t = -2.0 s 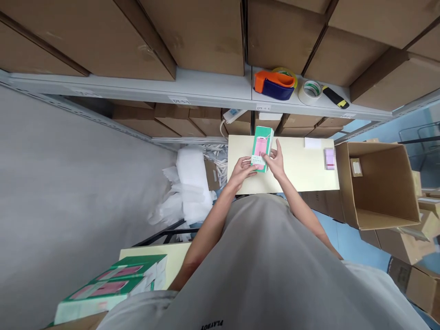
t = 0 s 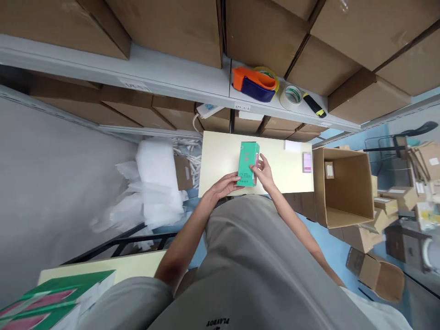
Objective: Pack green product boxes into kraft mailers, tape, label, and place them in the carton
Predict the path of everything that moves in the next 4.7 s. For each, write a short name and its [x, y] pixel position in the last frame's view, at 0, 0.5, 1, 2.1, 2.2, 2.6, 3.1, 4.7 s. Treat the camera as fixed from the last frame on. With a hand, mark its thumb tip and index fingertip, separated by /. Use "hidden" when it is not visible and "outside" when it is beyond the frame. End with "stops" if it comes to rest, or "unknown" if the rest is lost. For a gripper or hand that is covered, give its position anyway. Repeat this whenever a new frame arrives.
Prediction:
green product box: [248, 164] [247, 170] [243, 156] [250, 159] [251, 159] [241, 152] [246, 151] [251, 160]
left hand: [242, 179]/[245, 176] [237, 182]/[242, 179] [241, 175]/[234, 167] [250, 171]/[243, 166] [253, 171]/[246, 167] [248, 167]/[235, 162] [242, 168]/[236, 163] [238, 160]/[244, 165]
right hand: [249, 164]/[258, 152] [246, 170]/[260, 162] unknown

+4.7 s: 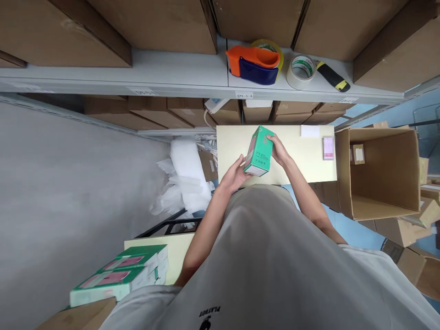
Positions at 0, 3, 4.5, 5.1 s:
green product box: [259, 151] [260, 148] [247, 146] [241, 151]
left hand: [244, 153]/[253, 157] [246, 157]/[255, 159] [237, 156]/[242, 155] [231, 162]/[242, 159]

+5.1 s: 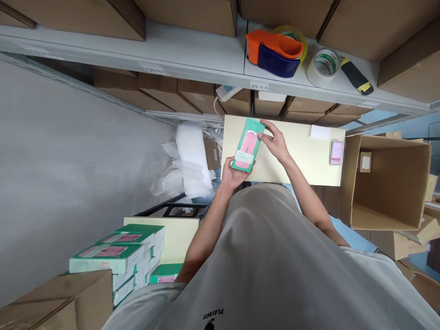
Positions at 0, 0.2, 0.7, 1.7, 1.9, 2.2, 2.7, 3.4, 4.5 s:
green product box: [248, 145] [248, 147] [240, 150] [239, 138] stops
kraft mailer box with white labels: hidden hidden hidden hidden outside outside outside outside [215, 235]
left hand: [236, 155]/[247, 153] [236, 158]/[244, 155] [233, 159]/[233, 159] [194, 179]/[193, 181] [182, 215]/[184, 213] [184, 273]/[186, 266] outside outside [197, 315]/[196, 281]
right hand: [257, 132]/[256, 119] [248, 136]/[253, 121] [235, 142]/[242, 130] [198, 170]/[203, 157] [189, 210]/[188, 199] [190, 265]/[182, 261] outside outside [252, 234]/[252, 213]

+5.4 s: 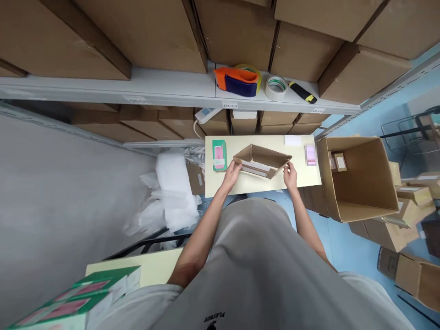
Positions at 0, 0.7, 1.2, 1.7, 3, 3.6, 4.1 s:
kraft mailer box with white labels: [261, 162] [262, 156] [262, 159] [263, 158] [266, 155] [265, 163] [258, 153]
left hand: [241, 165]/[243, 160] [242, 161]/[241, 160] [245, 164]/[245, 161] [261, 165]/[257, 160] [248, 156]/[250, 154] [251, 165]/[251, 164] [243, 128]/[246, 126]
right hand: [285, 166]/[283, 162] [278, 158]/[281, 161] [281, 164]/[281, 164] [271, 162]/[273, 163] [279, 155]/[277, 156] [275, 165]/[277, 164] [262, 122]/[262, 115]

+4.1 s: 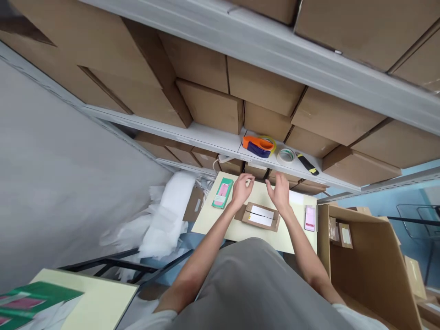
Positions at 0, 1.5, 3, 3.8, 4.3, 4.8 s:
orange and blue tape dispenser: [258, 146] [268, 205] [276, 220] [269, 218] stops
left hand: [251, 180]/[254, 180] [262, 220]/[261, 215] [264, 231]/[265, 230] [243, 210]/[242, 211] [247, 211]/[244, 213] [248, 212]/[245, 212]
right hand: [268, 181]/[270, 174] [263, 214]/[260, 210] [272, 235]/[271, 233] [265, 222]/[276, 225] [259, 222]/[273, 224] [258, 222]/[272, 225]

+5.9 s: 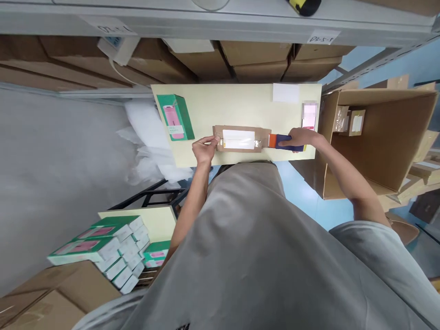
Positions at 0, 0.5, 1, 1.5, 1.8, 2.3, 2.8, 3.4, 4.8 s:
kraft mailer box with white labels: [240, 139] [239, 139] [238, 139] [240, 139] [239, 137] [240, 137] [223, 119] [228, 135] [227, 143]
left hand: [219, 138]/[216, 138] [218, 138]/[216, 138] [217, 138]/[216, 138] [218, 137]/[217, 137] [231, 137]/[220, 138] [225, 139]/[217, 138] [201, 135]/[198, 131] [200, 139]/[201, 128] [213, 152]/[218, 151]
right hand: [274, 149]/[290, 151] [272, 146]/[281, 144] [274, 140]/[281, 140] [274, 139]/[280, 134] [244, 137]/[259, 135] [246, 137]/[259, 137] [240, 134]/[247, 129] [256, 140]/[254, 134] [243, 141]/[240, 132]

